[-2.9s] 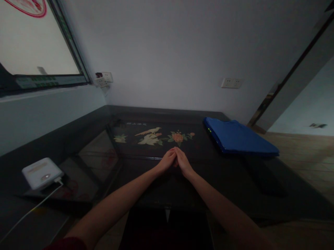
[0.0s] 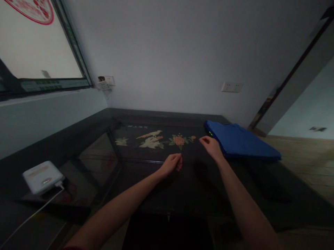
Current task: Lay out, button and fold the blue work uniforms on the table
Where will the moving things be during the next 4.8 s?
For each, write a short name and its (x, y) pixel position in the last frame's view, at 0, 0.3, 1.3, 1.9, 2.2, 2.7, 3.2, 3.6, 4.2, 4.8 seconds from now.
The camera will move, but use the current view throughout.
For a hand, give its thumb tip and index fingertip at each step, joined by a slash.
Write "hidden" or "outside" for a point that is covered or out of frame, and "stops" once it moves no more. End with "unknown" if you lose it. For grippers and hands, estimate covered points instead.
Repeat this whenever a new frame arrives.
light blue work shirt with yellow stripe: (241, 140) (241, 139) (233, 147) (191, 164) (189, 163) (184, 153) (179, 140) (184, 150) (186, 163) (187, 166)
left hand: (183, 153)/(181, 163) (184, 155)/(182, 164) (180, 151)/(180, 158) (169, 146)/(168, 144) (168, 147)/(170, 140) (174, 146)/(179, 144) (168, 143)/(169, 143) (183, 158)/(189, 159) (182, 150)/(183, 153) (181, 154)/(179, 159)
right hand: (202, 141)/(200, 142) (224, 146)/(228, 145) (206, 140)/(207, 143) (164, 188)/(160, 188) (193, 199)/(188, 194) (181, 177)/(178, 165) (187, 144)/(187, 146) (206, 141)/(202, 140) (193, 152)/(191, 150) (187, 151)/(185, 150)

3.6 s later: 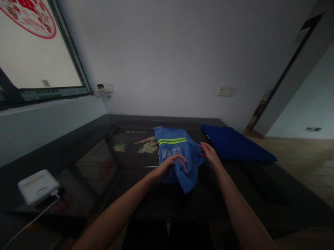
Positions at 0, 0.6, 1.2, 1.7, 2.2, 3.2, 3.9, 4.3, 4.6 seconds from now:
light blue work shirt with yellow stripe: (179, 154) (181, 167) (182, 170) (179, 166) (172, 144) (171, 182) (170, 183) (169, 181) (165, 179)
left hand: (179, 162)/(185, 162) (179, 154)/(180, 157) (178, 159)/(176, 163) (163, 146)/(163, 147) (116, 128)/(119, 125) (162, 162)/(165, 157) (159, 164)/(162, 156) (168, 214)/(162, 203) (166, 206)/(164, 199)
right hand: (202, 144)/(199, 144) (189, 156)/(188, 154) (183, 155)/(182, 154) (191, 155)/(195, 157) (222, 150)/(219, 144) (191, 170)/(187, 163) (182, 172)/(182, 162) (181, 147)/(175, 143) (173, 144)/(165, 142)

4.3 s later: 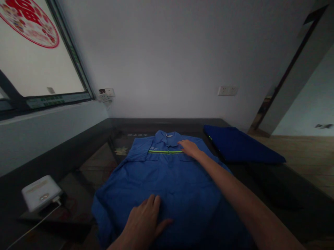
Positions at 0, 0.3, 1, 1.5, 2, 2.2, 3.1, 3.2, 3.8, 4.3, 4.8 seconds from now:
light blue work shirt with yellow stripe: (170, 186) (167, 184) (166, 180) (169, 170) (163, 174) (162, 176) (161, 174) (162, 171) stops
left hand: (169, 221)/(164, 208) (168, 211)/(166, 204) (148, 154)/(149, 154) (162, 155)/(165, 147) (149, 164)/(152, 156) (147, 166)/(150, 158) (170, 177)/(174, 167) (172, 169)/(176, 162) (191, 162)/(191, 160) (190, 159)/(188, 163) (189, 159)/(188, 162)
right hand: (183, 148)/(177, 144) (174, 146)/(166, 144) (200, 153)/(196, 149) (203, 161)/(199, 154) (201, 157)/(201, 155) (201, 159)/(200, 154) (199, 155)/(199, 154) (199, 155)/(198, 154) (195, 156)/(194, 156) (192, 158)/(193, 159) (192, 159)/(193, 158)

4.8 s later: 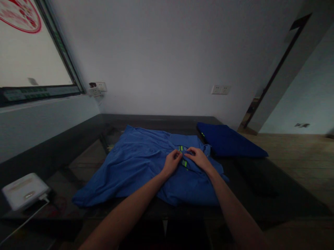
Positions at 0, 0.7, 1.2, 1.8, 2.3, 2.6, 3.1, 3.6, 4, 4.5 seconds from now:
light blue work shirt with yellow stripe: (155, 166) (155, 166) (155, 166) (155, 166) (155, 167) (156, 166) (158, 167) (161, 168) stops
left hand: (182, 154)/(181, 157) (183, 153)/(182, 157) (182, 155)/(181, 158) (183, 155)/(182, 158) (182, 153)/(180, 151) (169, 149)/(172, 144) (169, 150)/(168, 146) (174, 150)/(175, 152) (181, 151)/(182, 153) (178, 151)/(181, 150)
right hand: (185, 154)/(185, 154) (187, 152)/(188, 153) (185, 153)/(184, 153) (185, 152)/(184, 153) (185, 151)/(184, 151) (188, 149)/(189, 149) (196, 147)/(195, 147) (199, 147)/(195, 142) (186, 150)/(184, 148) (183, 153)/(183, 156)

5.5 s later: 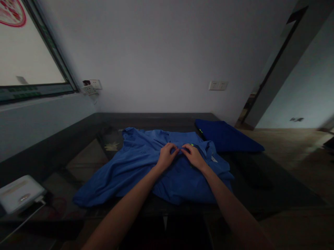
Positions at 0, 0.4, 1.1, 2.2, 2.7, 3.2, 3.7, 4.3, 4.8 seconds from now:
left hand: (178, 150)/(178, 151) (177, 150)/(178, 150) (179, 150)/(179, 143) (178, 152)/(180, 148) (159, 147)/(162, 147) (164, 150)/(164, 149) (167, 151)/(169, 150) (166, 151)/(169, 150) (169, 151)/(168, 152)
right hand: (181, 149)/(180, 150) (182, 148)/(182, 150) (183, 148)/(182, 149) (181, 148)/(181, 150) (180, 150)/(182, 150) (189, 144)/(190, 145) (169, 146)/(169, 148) (171, 153)/(172, 153) (171, 151)/(173, 151)

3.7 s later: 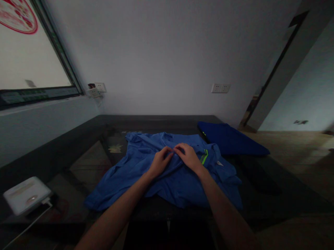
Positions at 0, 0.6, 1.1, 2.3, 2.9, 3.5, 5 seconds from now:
right hand: (174, 148)/(173, 150) (176, 155)/(176, 155) (175, 153)/(177, 153) (175, 152)/(175, 153) (175, 152)/(175, 153) (175, 152)/(175, 153) (172, 155)/(175, 151)

